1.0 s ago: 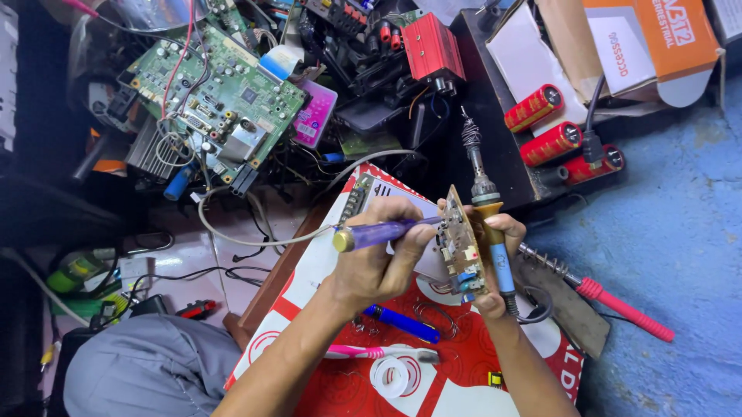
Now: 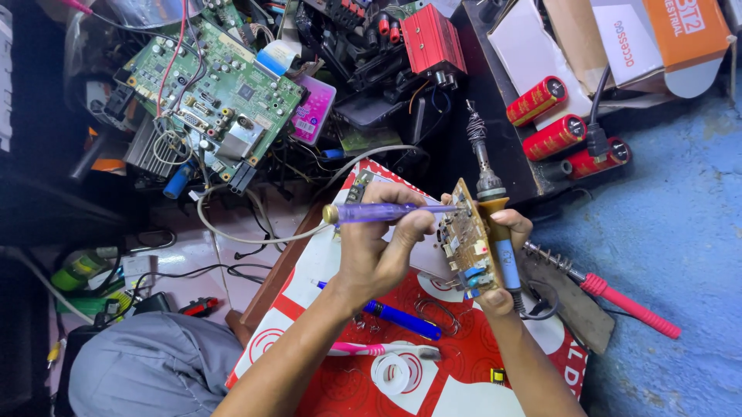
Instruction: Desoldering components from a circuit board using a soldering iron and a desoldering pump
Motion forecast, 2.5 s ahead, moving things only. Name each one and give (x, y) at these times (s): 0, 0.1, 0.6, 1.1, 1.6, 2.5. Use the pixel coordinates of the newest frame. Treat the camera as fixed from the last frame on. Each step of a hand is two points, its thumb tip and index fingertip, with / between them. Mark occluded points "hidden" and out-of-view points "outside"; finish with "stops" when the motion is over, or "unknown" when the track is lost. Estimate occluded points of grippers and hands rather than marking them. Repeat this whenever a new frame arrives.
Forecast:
purple handled screwdriver: (385, 212) (380, 206) (335, 174) (301, 191) stops
small green and brown circuit board: (467, 240) (463, 243) (427, 242) (410, 243) (403, 243) (401, 244)
blue and yellow soldering iron: (493, 206) (490, 207) (458, 213) (437, 217) (428, 217) (425, 219)
left hand: (426, 211)/(424, 209) (415, 206)/(416, 205) (369, 188)/(370, 177) (333, 195)/(324, 187) (330, 205)/(321, 194) (323, 203)/(321, 194)
right hand: (473, 315)/(495, 214) (456, 315)/(488, 224) (410, 300)/(448, 235) (402, 295)/(425, 234) (396, 292)/(418, 233) (398, 296)/(415, 237)

